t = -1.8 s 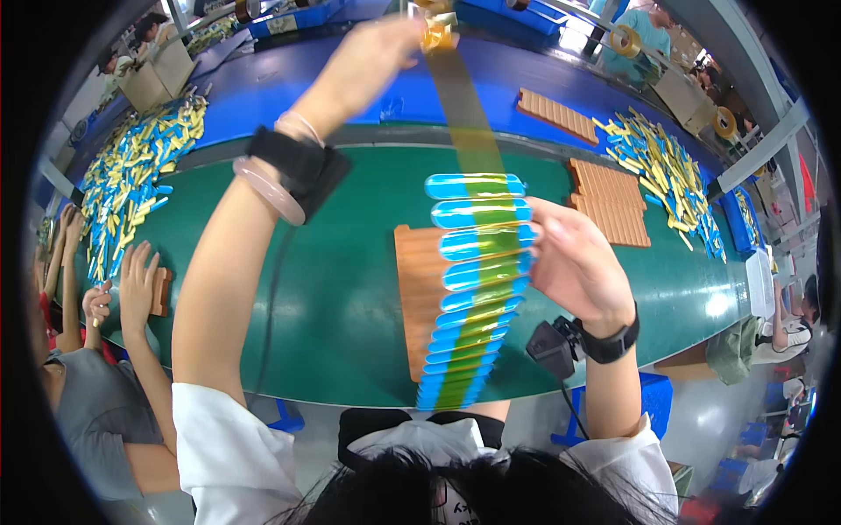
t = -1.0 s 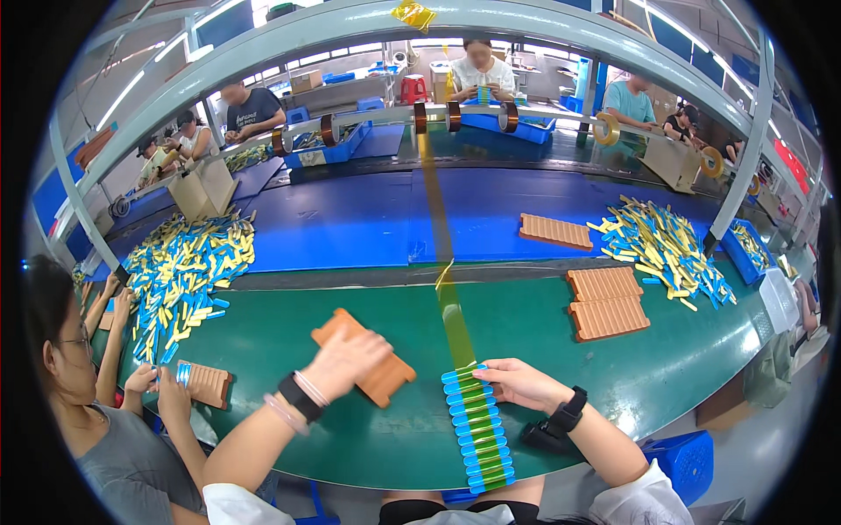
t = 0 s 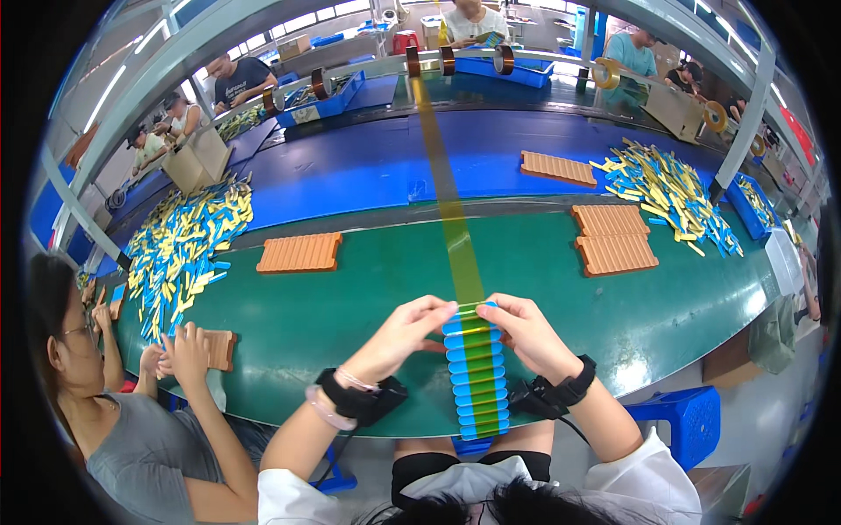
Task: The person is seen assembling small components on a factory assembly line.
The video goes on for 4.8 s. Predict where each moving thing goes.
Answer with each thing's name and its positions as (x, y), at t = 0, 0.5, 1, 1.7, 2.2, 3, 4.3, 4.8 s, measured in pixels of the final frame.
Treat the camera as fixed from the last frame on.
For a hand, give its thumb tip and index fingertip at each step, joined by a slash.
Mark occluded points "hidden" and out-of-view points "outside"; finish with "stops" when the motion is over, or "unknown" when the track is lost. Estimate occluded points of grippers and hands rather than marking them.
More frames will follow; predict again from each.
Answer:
strip of blue pieces on yellow tape: (476, 370) (459, 383) (467, 429) (470, 425) (469, 424) (465, 428) (461, 423) (458, 425)
left hand: (448, 303)/(457, 313) (453, 318)/(451, 325) (461, 421)/(457, 420) (466, 427)/(457, 424) (463, 424)/(453, 422) (468, 413)/(459, 412) (453, 420)/(446, 420) (450, 423)/(443, 422)
right hand: (483, 306)/(479, 319) (465, 318)/(462, 330) (476, 421)/(474, 422) (485, 428)/(484, 421) (482, 431)/(480, 417) (486, 404)/(486, 405) outside outside

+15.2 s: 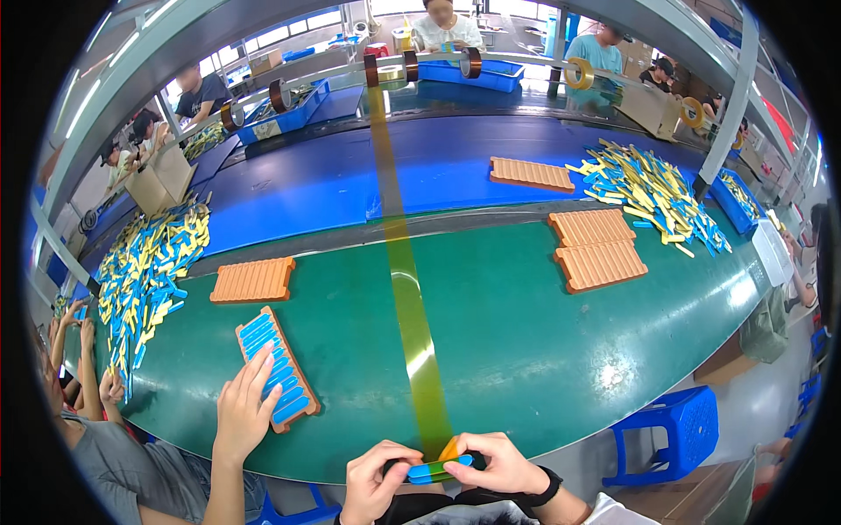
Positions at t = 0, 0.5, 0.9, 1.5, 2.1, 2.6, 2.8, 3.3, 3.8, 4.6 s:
strip of blue pieces on yellow tape: (439, 470) (446, 468) (448, 469) (446, 468) (482, 460) (476, 472) (457, 505) (466, 507) (473, 494) (468, 492)
orange grooved tray: (277, 369) (277, 369) (277, 369) (272, 368) (386, 403) (403, 401) (402, 401) (430, 425) (449, 411) (445, 406)
left hand: (419, 466)/(419, 463) (366, 447)/(313, 437) (358, 442)/(307, 432) (322, 404)/(259, 406) (437, 464)/(364, 448) (443, 468)/(369, 438) (417, 472)/(379, 440) (437, 507)/(405, 468) (452, 493)/(420, 455) (438, 501)/(436, 502)
right hand: (446, 469)/(451, 463) (453, 467)/(465, 461) (454, 470)/(466, 462) (452, 469)/(466, 462) (488, 456)/(491, 455) (488, 469)/(490, 470) (467, 506)/(467, 500) (473, 503)/(477, 488) (489, 484)/(511, 469) (484, 479)/(510, 473)

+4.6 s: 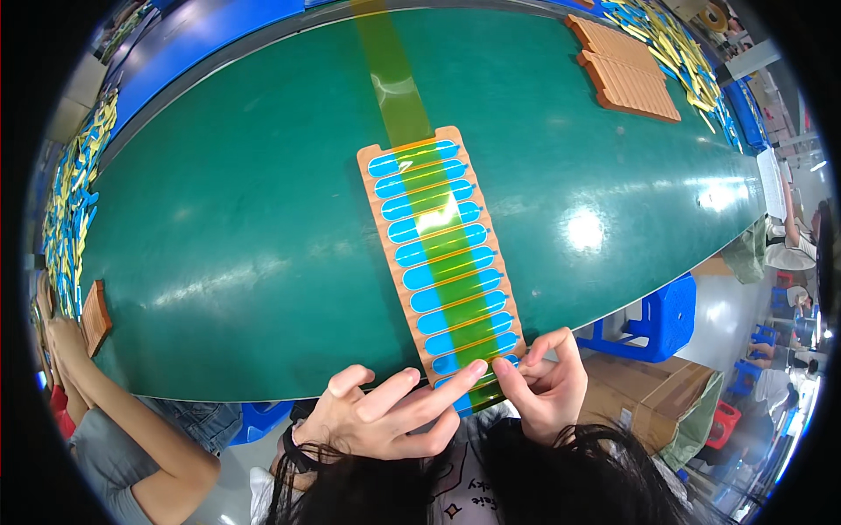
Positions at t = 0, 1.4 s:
left hand: (438, 407)/(437, 413) (357, 9)/(309, 27)
right hand: (497, 367)/(532, 355) (449, 372)/(497, 310)

